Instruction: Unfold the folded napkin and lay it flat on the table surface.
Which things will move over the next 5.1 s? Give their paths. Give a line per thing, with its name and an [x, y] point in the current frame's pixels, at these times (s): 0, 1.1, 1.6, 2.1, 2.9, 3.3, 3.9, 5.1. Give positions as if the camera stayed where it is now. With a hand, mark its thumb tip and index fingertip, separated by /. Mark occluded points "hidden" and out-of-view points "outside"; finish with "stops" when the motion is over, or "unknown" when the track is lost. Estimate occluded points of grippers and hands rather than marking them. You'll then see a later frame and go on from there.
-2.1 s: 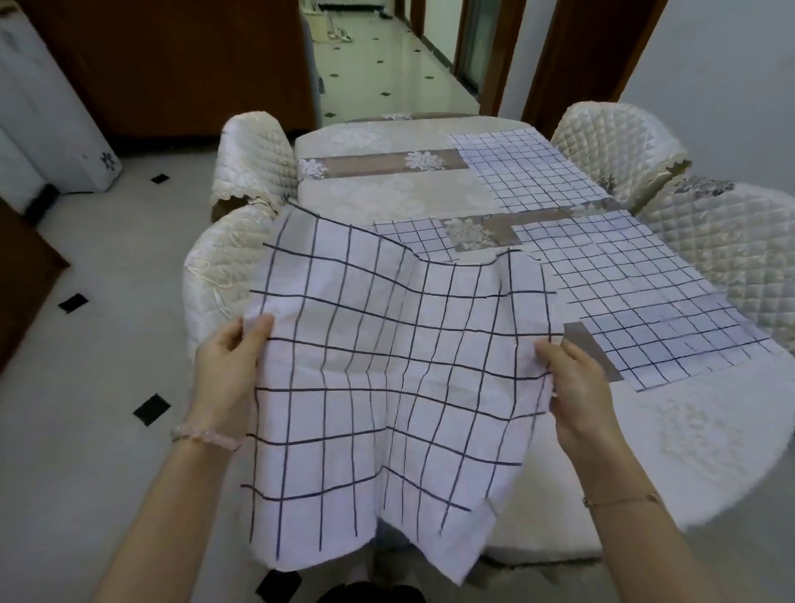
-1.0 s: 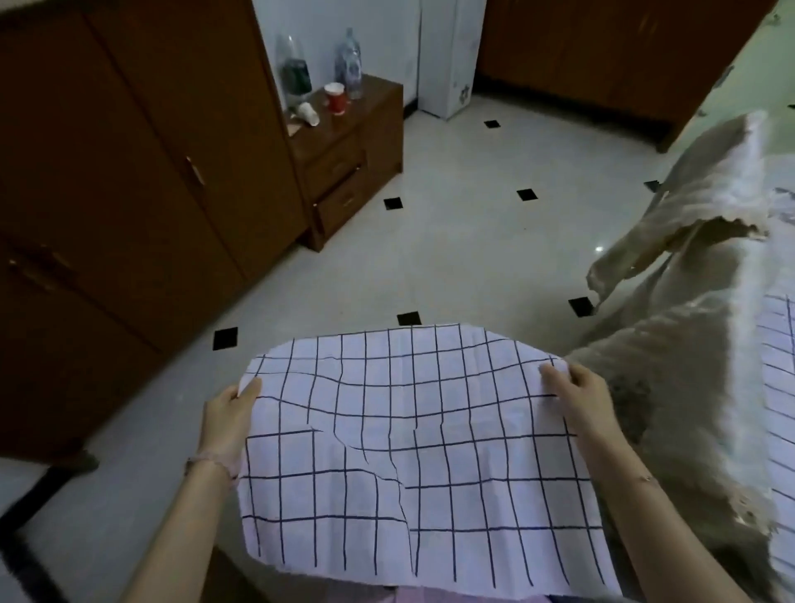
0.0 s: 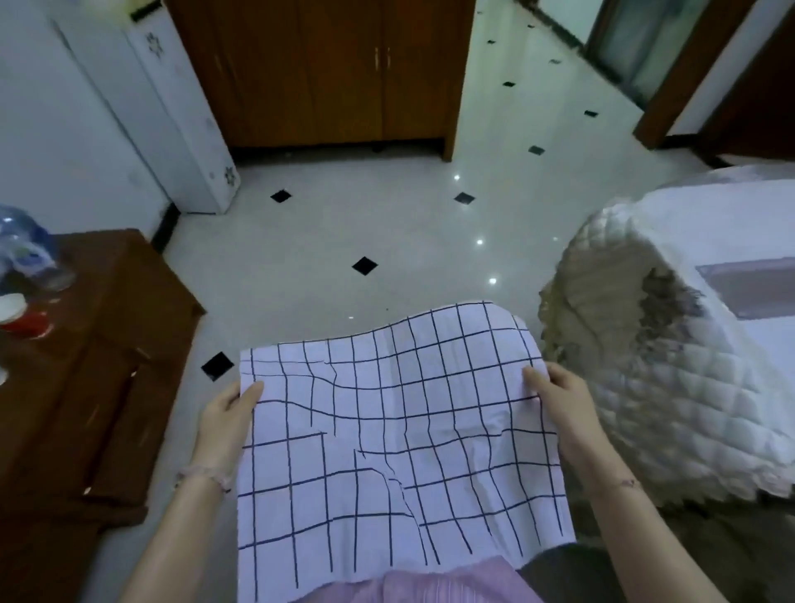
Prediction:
white grid-patterned napkin: [400, 448] [778, 268] [782, 276] [761, 288] [763, 282] [767, 279] [770, 275] [746, 259]
left hand: [262, 381]/[274, 380] [714, 160]/[713, 168] [735, 203]/[733, 190] [685, 219]/[688, 215] [682, 212]/[687, 206] [728, 240]/[730, 245] [728, 242]/[742, 235] unknown
right hand: [528, 373]/[527, 392] outside outside outside outside outside outside unknown

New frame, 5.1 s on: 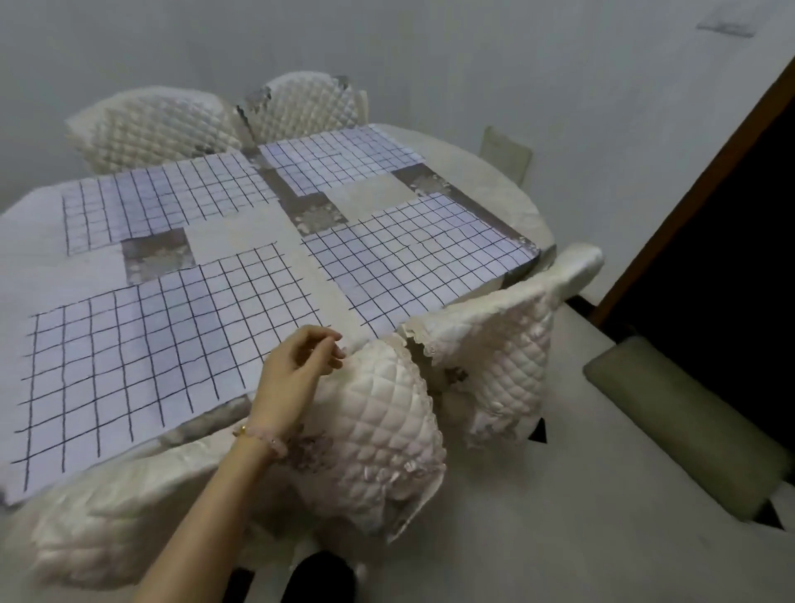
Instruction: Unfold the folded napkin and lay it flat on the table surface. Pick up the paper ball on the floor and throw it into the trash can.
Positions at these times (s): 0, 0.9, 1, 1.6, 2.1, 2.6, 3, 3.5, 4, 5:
small crumpled white paper ball: hidden [82, 500] [82, 500] [82, 500] [82, 500] [82, 500] [82, 500] [16, 510] outside outside
crumpled white paper ball: hidden [77, 541] [77, 541] [77, 541] [77, 541] [77, 541] [77, 541] [62, 549] outside outside

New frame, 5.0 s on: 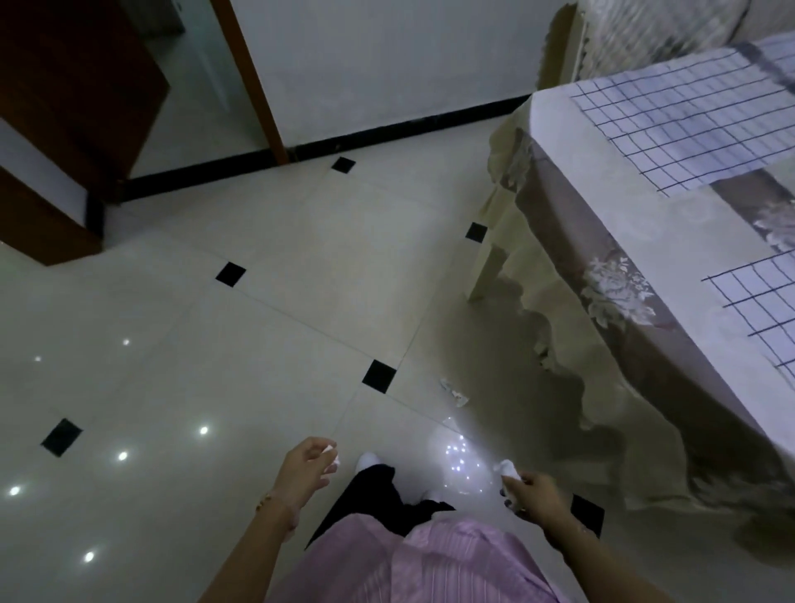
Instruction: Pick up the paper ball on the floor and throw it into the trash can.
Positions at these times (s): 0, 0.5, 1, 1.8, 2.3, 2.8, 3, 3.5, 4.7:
small crumpled white paper ball: [332, 456] [334, 279] [336, 169] [464, 44] outside outside outside outside outside
crumpled white paper ball: [508, 472] [439, 287] [447, 225] [510, 43] [557, 52] outside outside outside outside
left hand: [333, 452]/[339, 452] [281, 380]/[284, 381] [335, 173]/[339, 168] [387, 62]/[390, 64] outside outside outside outside outside
right hand: [502, 476]/[506, 489] [434, 285]/[436, 299] [440, 219]/[438, 233] [507, 40]/[502, 43] [553, 54]/[545, 56] outside outside outside [751, 5]/[744, 10]

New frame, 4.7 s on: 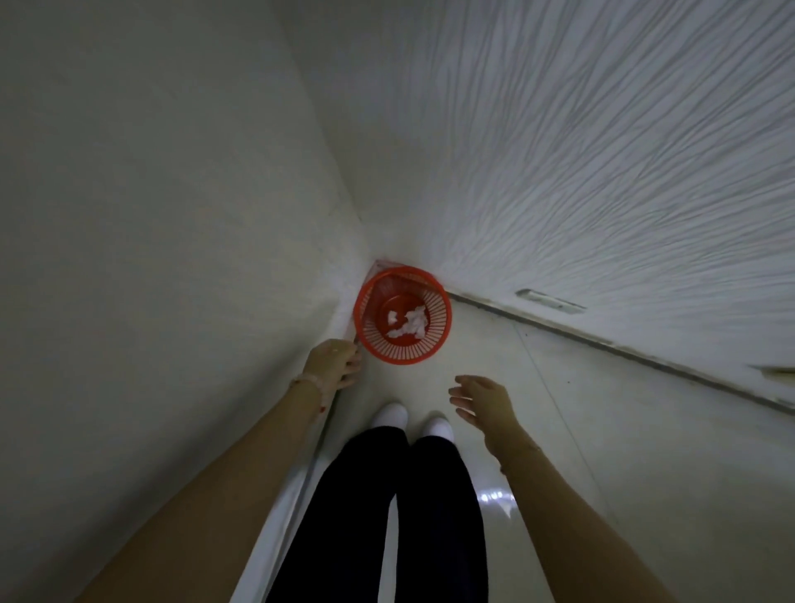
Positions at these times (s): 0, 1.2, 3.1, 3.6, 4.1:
left hand: [357, 347]/[361, 349] outside outside unknown
right hand: [465, 383]/[454, 382] outside outside unknown

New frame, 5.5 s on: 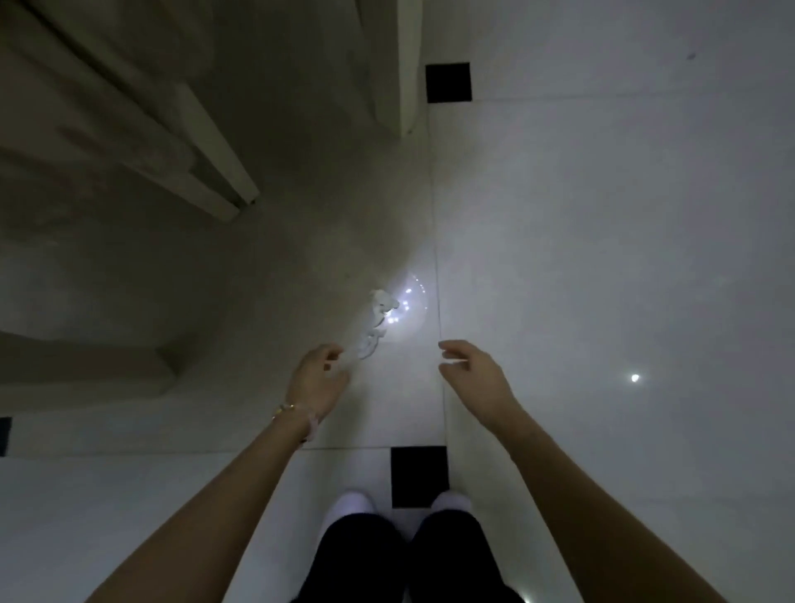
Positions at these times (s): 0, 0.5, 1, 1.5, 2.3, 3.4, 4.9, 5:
crumpled white paper ball: [370, 342] [356, 343] [230, 433] hidden hidden hidden hidden hidden
crumpled white paper ball: [384, 305] [363, 312] [429, 378] hidden hidden hidden outside outside
left hand: [345, 378]/[342, 358] [366, 353]/[365, 351] [250, 423]/[243, 445] unknown
right hand: [443, 366]/[437, 347] [374, 314]/[371, 307] [423, 392]/[435, 403] unknown

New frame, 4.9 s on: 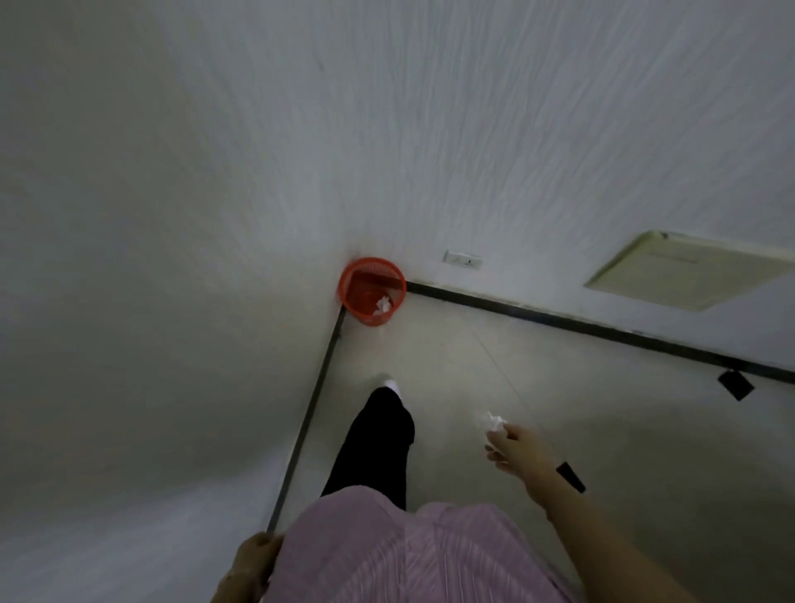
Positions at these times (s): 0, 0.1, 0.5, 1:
crumpled white paper ball: hidden hidden [345, 267] [360, 249]
crumpled white paper ball: [494, 424] [496, 405] [440, 288] [378, 240]
right hand: [492, 440]/[488, 444] [491, 418]/[489, 423] [437, 287]/[432, 293] [395, 249]/[395, 252]

